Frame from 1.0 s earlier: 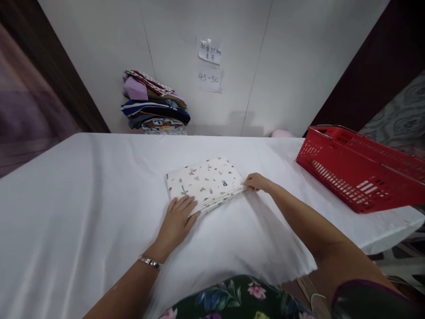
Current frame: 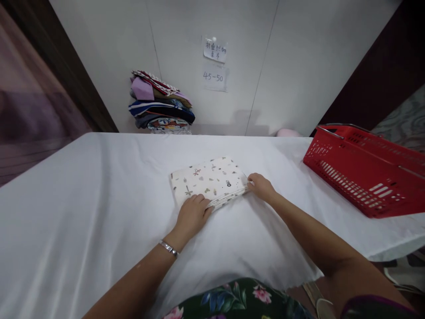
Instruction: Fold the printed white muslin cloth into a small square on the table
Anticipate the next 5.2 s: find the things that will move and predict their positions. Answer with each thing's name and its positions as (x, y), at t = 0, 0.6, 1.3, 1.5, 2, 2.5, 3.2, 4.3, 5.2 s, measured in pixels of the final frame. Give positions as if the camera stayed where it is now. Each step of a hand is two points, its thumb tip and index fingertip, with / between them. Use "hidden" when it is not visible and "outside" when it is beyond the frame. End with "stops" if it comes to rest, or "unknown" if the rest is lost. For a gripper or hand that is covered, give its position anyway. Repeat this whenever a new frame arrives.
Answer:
left hand: (211, 207)/(208, 208) (216, 200)/(214, 204) (217, 202)/(215, 205) (217, 203)/(217, 201) (217, 199)/(216, 204) (218, 205)/(217, 204) (218, 206)/(216, 206) (212, 209)/(210, 210) (209, 209)/(208, 212)
right hand: (249, 184)/(248, 183) (238, 191)/(232, 191) (239, 192)/(234, 192) (239, 194)/(235, 191) (240, 190)/(235, 189) (240, 194)/(235, 192) (240, 192)/(236, 191) (233, 200)/(227, 197) (232, 198)/(226, 196)

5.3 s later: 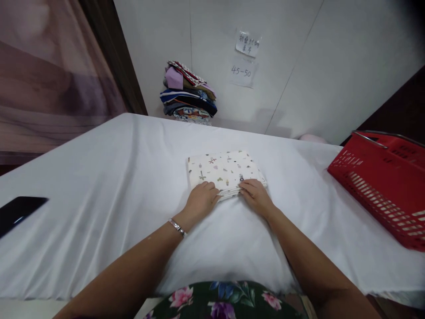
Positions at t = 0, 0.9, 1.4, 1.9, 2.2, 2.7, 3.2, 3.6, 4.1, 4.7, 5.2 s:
printed white muslin cloth: (224, 173) (225, 174) (225, 172) (221, 171) (211, 172) (208, 175) (210, 176) (216, 174) (217, 172) stops
left hand: (220, 195)/(217, 198) (212, 198)/(212, 201) (213, 200)/(220, 193) (208, 198)/(221, 191) (174, 177)/(183, 174) (173, 160)/(168, 167) unknown
right hand: (242, 191)/(237, 186) (240, 192)/(235, 189) (242, 192)/(236, 187) (259, 180)/(258, 173) (236, 204)/(238, 182) (248, 167)/(246, 166) (240, 171)/(239, 168) (243, 183)/(245, 174) (244, 182)/(241, 178) (237, 191)/(234, 195) (236, 197)/(232, 195)

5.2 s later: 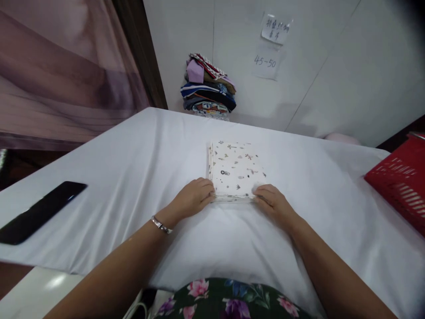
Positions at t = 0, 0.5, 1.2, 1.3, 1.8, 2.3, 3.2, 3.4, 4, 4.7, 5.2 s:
left hand: (214, 196)/(214, 197) (216, 197)/(217, 195) (218, 192)/(216, 195) (218, 192)/(216, 195) (215, 191)/(216, 193) (215, 197)/(216, 196) (216, 194)/(215, 197) (216, 194)/(214, 198) (214, 196)/(216, 198) (214, 199)/(210, 196) (211, 195)/(206, 202)
right hand: (257, 199)/(252, 196) (257, 198)/(251, 193) (255, 197)/(250, 194) (255, 196)/(249, 194) (254, 196)/(249, 196) (254, 199)/(248, 196) (255, 196)/(247, 195) (256, 198)/(248, 197) (259, 195)/(251, 192) (244, 199)/(238, 197) (218, 195)/(215, 197)

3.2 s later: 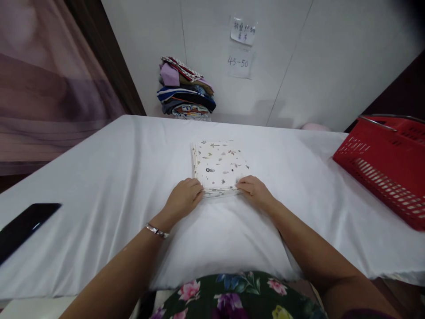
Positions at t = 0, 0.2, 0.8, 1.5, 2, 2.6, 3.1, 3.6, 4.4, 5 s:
left hand: (203, 192)/(202, 195) (202, 192)/(202, 196) (201, 195)/(203, 196) (201, 197)/(197, 195) (197, 194)/(194, 201) (197, 196)/(194, 202) (195, 198)/(193, 203) (194, 190)/(194, 192) (199, 157)/(195, 159) (196, 148)/(192, 150)
right hand: (240, 188)/(233, 189) (241, 189)/(234, 190) (243, 187)/(236, 185) (229, 192)/(224, 191) (204, 193)/(202, 196) (204, 190)/(205, 196) (200, 192)/(199, 198) (203, 197)/(193, 199) (203, 204)/(190, 198) (201, 206)/(189, 199)

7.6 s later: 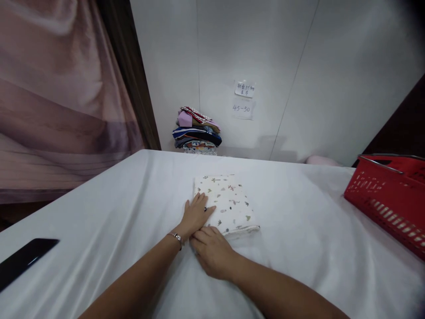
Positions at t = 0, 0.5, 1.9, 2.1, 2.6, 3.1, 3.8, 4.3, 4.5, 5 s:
printed white muslin cloth: (222, 203) (220, 204) (244, 208) (244, 209) (243, 208) (242, 208) (243, 208) (242, 209) (242, 209) (239, 211)
left hand: (214, 207)/(209, 197) (212, 207)/(209, 198) (222, 213)/(225, 215) (213, 195)/(217, 194) (207, 191)/(207, 186) (206, 189)/(207, 185) (219, 190)/(216, 185) (220, 197)/(217, 190) stops
right hand: (198, 254)/(187, 242) (221, 220)/(214, 216) (228, 267)/(223, 242) (229, 266)/(221, 246) (228, 271)/(220, 250) (227, 272)/(220, 250) (224, 271)/(220, 249) (225, 270)/(220, 249) (225, 273)/(219, 249) (266, 208)/(268, 199)

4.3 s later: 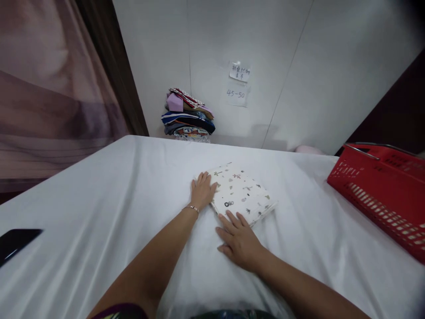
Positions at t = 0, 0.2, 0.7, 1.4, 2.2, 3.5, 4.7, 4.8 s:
left hand: (215, 184)/(212, 177) (215, 184)/(212, 176) (213, 184)/(209, 177) (215, 188)/(211, 186) (215, 181)/(212, 175) (235, 211)/(234, 197) (213, 191)/(209, 184) (211, 191)/(207, 186)
right hand: (221, 248)/(216, 230) (221, 251)/(216, 231) (259, 193)/(261, 184) (259, 183)/(260, 176) (230, 226)/(226, 204) (257, 203)/(259, 192) (268, 208)/(274, 197) (269, 208)/(275, 197)

